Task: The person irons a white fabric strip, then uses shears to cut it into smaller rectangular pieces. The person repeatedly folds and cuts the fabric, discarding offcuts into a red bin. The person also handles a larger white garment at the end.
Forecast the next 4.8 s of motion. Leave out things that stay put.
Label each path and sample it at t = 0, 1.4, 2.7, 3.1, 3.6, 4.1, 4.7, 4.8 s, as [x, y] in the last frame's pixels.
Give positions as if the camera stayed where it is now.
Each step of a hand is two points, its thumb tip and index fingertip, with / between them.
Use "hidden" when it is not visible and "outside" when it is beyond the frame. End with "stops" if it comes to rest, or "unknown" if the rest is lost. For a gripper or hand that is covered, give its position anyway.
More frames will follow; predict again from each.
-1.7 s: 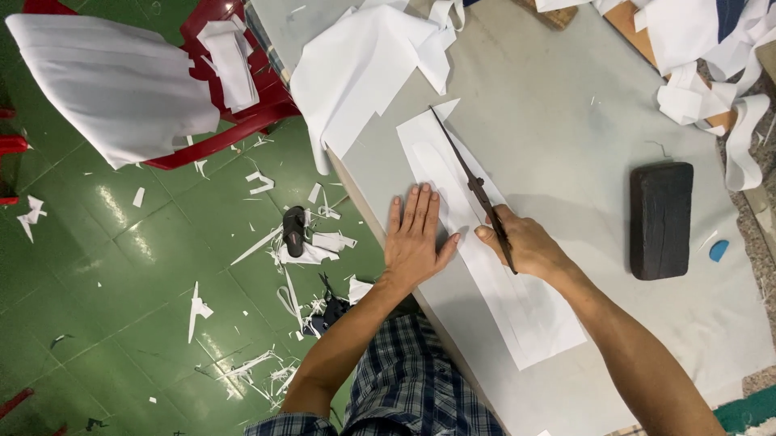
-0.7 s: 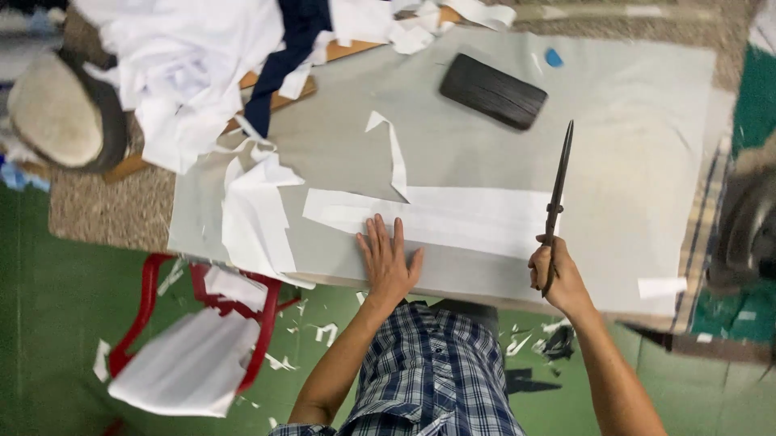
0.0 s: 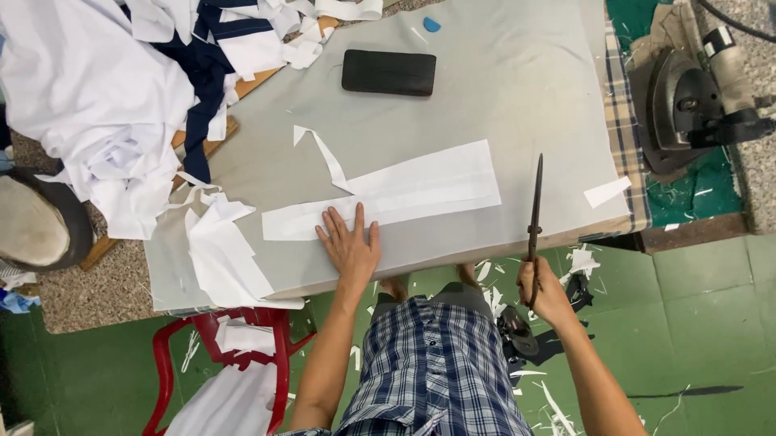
large black shears: [533, 229] [565, 220] [491, 201] [486, 203] [482, 209] [485, 236] [476, 243] [475, 242]
rectangular white fabric strip: [382, 206] [388, 209] [384, 214] [375, 215] [373, 215] [362, 214] stops
left hand: [375, 224]/[359, 206] [495, 227]/[486, 211] [332, 223]/[317, 220] [315, 233]/[302, 230] [309, 234]/[296, 233] [429, 224]/[411, 205] [433, 223]/[421, 199] [433, 224]/[421, 199]
right hand: [527, 260]/[519, 267] [561, 247]/[545, 252] [490, 236]/[489, 239] [487, 236]/[486, 242] [483, 242]/[484, 246] [496, 275]/[497, 271] [491, 269]/[497, 285] [488, 269]/[497, 284]

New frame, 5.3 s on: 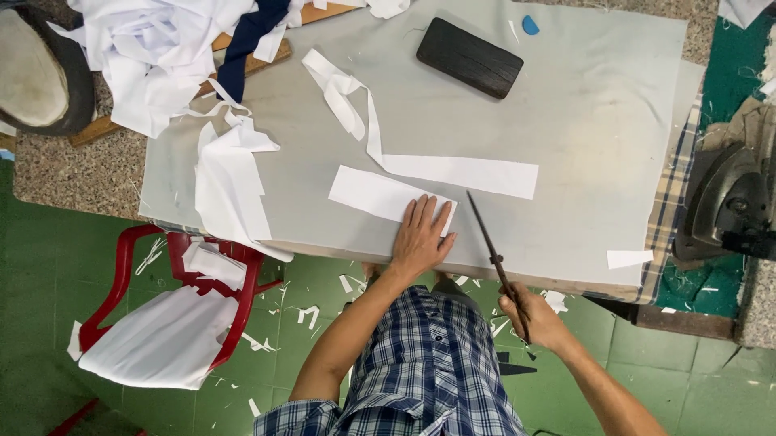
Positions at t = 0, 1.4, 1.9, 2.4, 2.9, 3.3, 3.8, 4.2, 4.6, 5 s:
large black shears: [496, 259] [604, 123] stops
rectangular white fabric strip: [388, 197] [335, 158] [310, 137] [319, 135] [244, 250] [192, 293] [218, 270] stops
long tapered white fabric offcut: [434, 170] [434, 170] [444, 174] [479, 106] stops
jagged white fabric remnant: [232, 184] [232, 184] [232, 184] [232, 184] [232, 184] [232, 184] [233, 183] [408, 166] [392, 192] [367, 203]
left hand: [454, 231]/[451, 204] [315, 153]/[325, 155] [284, 160]/[270, 145] [282, 226]/[273, 213] [166, 280]/[175, 269] [133, 302]/[133, 315] [225, 199]/[207, 192] [362, 157]/[363, 152] [308, 186]/[296, 176] [316, 201]/[294, 181]
right hand: [496, 297]/[504, 306] [447, 171]/[458, 151] [400, 136]/[403, 129] [310, 153]/[305, 127] [192, 283]/[176, 283] [226, 273]/[204, 259] [380, 205]/[390, 183] [398, 224]/[398, 179] [542, 186]/[561, 165] [384, 230]/[405, 190]

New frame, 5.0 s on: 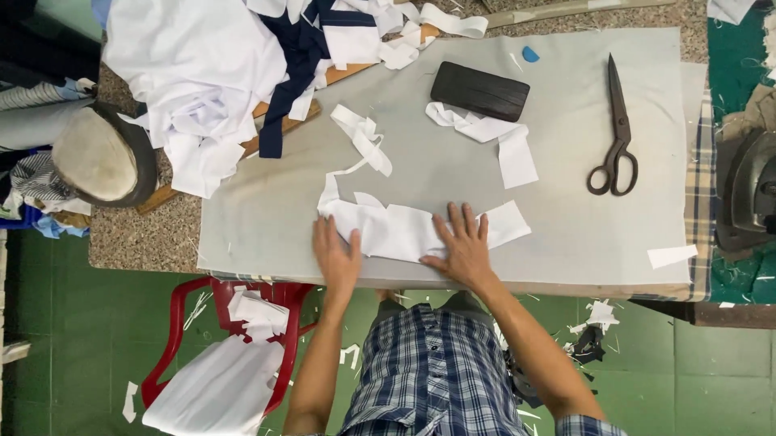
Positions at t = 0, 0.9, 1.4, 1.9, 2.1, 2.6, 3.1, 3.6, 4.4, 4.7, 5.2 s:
long tapered white fabric offcut: [500, 133] [500, 133] [567, 327] hidden hidden hidden hidden hidden hidden hidden hidden
narrow white fabric band: [363, 138] [363, 138] [363, 138] [366, 132] [351, 116] stops
large white cloth: [196, 67] [196, 67] [196, 67] [196, 67] [196, 67] [159, 31] [199, 162] [373, 188] [356, 189] [316, 209] [316, 211]
left hand: [360, 235]/[338, 220] [417, 210]/[398, 184] [416, 203]/[395, 182] [330, 194]/[307, 176] [275, 182]/[253, 165] [262, 180]/[238, 162] [286, 192]/[276, 182] [329, 231]/[337, 234] [295, 242]/[303, 237] [322, 240]/[320, 240] [297, 239]/[293, 241]
right hand: [425, 255]/[440, 215] [514, 195]/[544, 167] [601, 327]/[597, 325] [380, 161]/[386, 145] [362, 67]/[361, 38] [212, 51]/[208, 45] [320, 159]/[323, 169] [520, 179]/[516, 149] [414, 194]/[423, 167] [353, 213]/[358, 205] [294, 176]/[322, 167]

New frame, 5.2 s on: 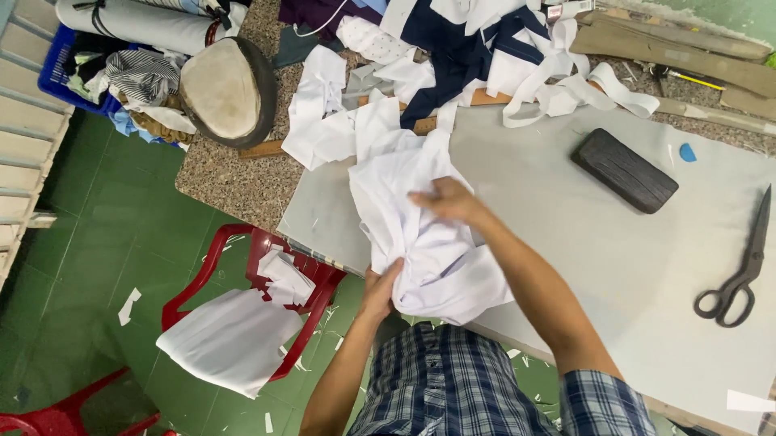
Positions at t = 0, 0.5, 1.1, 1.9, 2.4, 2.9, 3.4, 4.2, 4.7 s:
large white cloth: [422, 230] [502, 238] [497, 248] [614, 223] [536, 204] [504, 227] [503, 225] [607, 215] [468, 223]
left hand: [402, 254]/[388, 250] [256, 176]/[250, 184] [430, 214]/[421, 185] [388, 86]/[385, 93] [333, 176]/[332, 151] [430, 253]/[427, 244] [481, 295]/[479, 254] [324, 96]/[330, 95] [338, 232]/[347, 203]
right hand: [420, 191]/[444, 190] outside [633, 301]/[647, 297] outside [658, 370]/[678, 361] [553, 268]/[554, 257] [486, 264]/[489, 257] outside [571, 380]/[558, 363]

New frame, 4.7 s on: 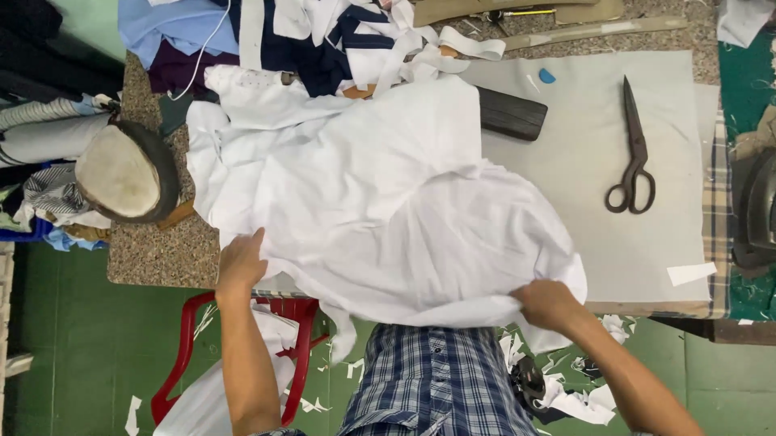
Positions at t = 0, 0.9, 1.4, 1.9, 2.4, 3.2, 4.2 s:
large white cloth: [388, 206] [384, 245] [393, 240] [398, 219] [402, 218] [108, 216] [339, 193]
left hand: [266, 259]/[266, 229] [381, 282]/[385, 273] [397, 276]/[360, 233] [197, 185]/[191, 183] [268, 240]/[271, 226] outside [263, 274]/[283, 273]
right hand: [526, 312]/[512, 301] [593, 260]/[606, 240] [437, 156]/[440, 146] [582, 128]/[595, 129] [570, 249]/[594, 230] [278, 115]/[281, 119] [435, 275]/[432, 265]

